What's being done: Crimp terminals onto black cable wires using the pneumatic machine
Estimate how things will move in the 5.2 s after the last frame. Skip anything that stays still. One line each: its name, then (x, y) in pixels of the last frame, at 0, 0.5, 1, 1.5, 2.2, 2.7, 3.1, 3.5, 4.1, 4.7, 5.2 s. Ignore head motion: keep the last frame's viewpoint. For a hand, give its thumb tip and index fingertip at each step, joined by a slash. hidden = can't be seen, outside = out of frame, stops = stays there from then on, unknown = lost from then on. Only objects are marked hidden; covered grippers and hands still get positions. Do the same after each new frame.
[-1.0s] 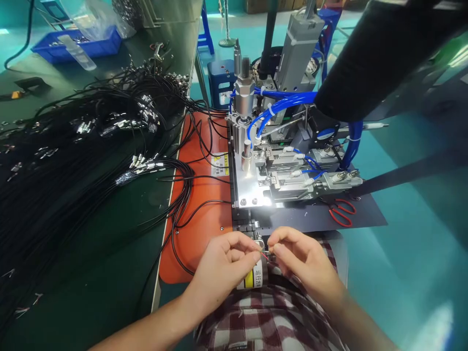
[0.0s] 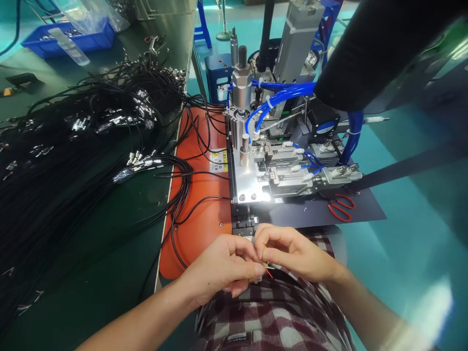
black cable with colored wire ends: (265, 265) (260, 248) (260, 247) (259, 250) stops
left hand: (268, 271)/(257, 269) (262, 247)/(253, 253) (263, 247)/(254, 253) (263, 251)/(255, 255) (264, 248)/(257, 254) (263, 250)/(259, 255) (267, 252)/(259, 255) (267, 251)/(259, 253) (268, 252)/(259, 253) (265, 251)/(258, 255) (263, 249)/(254, 258)
right hand: (259, 252)/(262, 262) (261, 248)/(264, 256) (268, 245)/(268, 246) (268, 254)/(267, 255) (264, 245)/(267, 252) (261, 250)/(263, 259) (265, 245)/(267, 255) (273, 253)/(270, 256) (265, 251)/(265, 256) (267, 248)/(270, 258) (263, 246)/(265, 253)

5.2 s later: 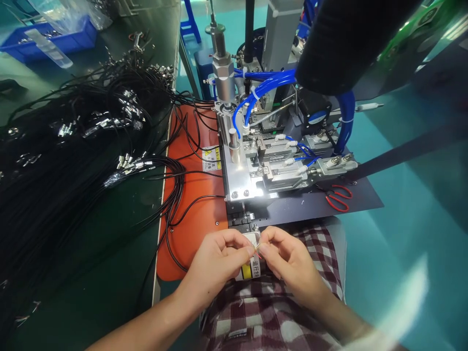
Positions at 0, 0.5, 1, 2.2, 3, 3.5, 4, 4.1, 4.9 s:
left hand: (259, 246)/(249, 255) (260, 252)/(250, 259) (258, 252)/(251, 259) (251, 244)/(253, 243) (255, 243)/(252, 249) (258, 244)/(256, 250) (256, 240)/(252, 246) stops
right hand: (259, 243)/(261, 250) (257, 246)/(261, 257) (258, 243)/(264, 255) (258, 233)/(263, 247) (260, 240)/(262, 253) (260, 236)/(264, 249) (255, 241)/(260, 246) stops

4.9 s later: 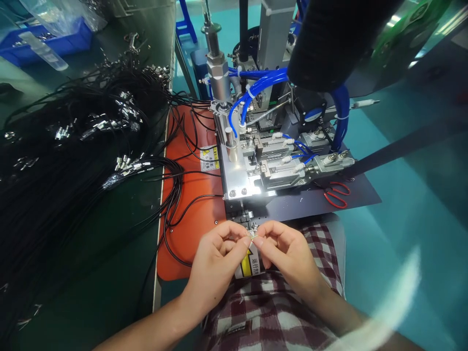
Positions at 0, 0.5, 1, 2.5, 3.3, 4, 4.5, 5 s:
right hand: (252, 239)/(257, 244) (254, 238)/(259, 245) (253, 236)/(257, 243) (253, 239)/(258, 249) (254, 238)/(259, 246) (255, 232)/(260, 244) (258, 238)/(261, 246) (263, 237)/(267, 250)

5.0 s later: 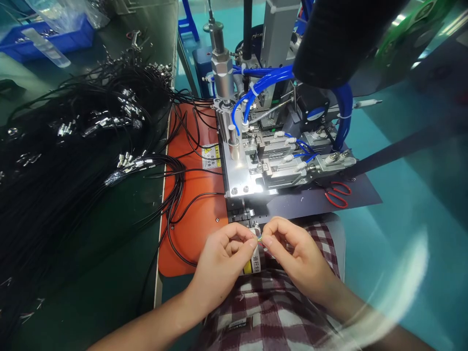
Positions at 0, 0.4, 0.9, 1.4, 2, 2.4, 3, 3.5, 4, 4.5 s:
right hand: (264, 234)/(268, 247) (263, 229)/(264, 239) (258, 230)/(263, 242) (257, 238)/(261, 244) (256, 235)/(260, 243) (255, 238)/(260, 242) (257, 240)/(261, 245) (257, 239)/(260, 248) (259, 232)/(258, 240) (258, 234)/(260, 244)

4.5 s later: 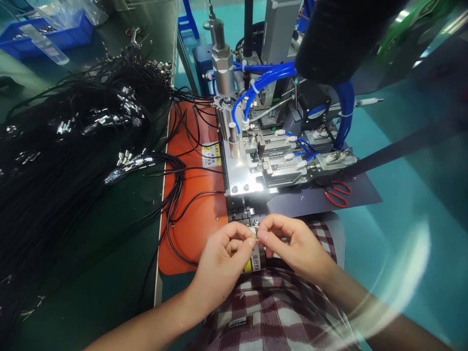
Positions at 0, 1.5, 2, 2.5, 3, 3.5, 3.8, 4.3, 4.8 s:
black cable with colored wire ends: (256, 238) (252, 212) stops
left hand: (259, 237)/(253, 245) (241, 221)/(253, 217) (240, 221)/(251, 212) (239, 222)/(251, 212) stops
right hand: (258, 233)/(260, 242) (256, 208)/(262, 215) (254, 208)/(260, 217) (253, 206)/(259, 215) (255, 206)/(259, 214) (260, 211)/(260, 216) (261, 211)/(259, 216) (261, 212)/(259, 217) (258, 209)/(257, 215)

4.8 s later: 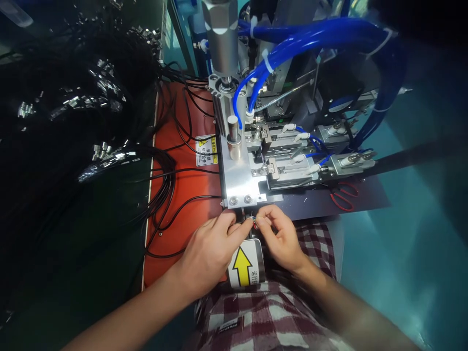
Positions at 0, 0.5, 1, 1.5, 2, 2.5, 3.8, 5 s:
right hand: (258, 218)/(257, 224) (260, 221)/(257, 226) (257, 216)/(258, 222) (255, 216)/(257, 224) (254, 217)/(258, 226) (253, 229)/(253, 235) (258, 217)/(257, 224) (252, 211)/(257, 226)

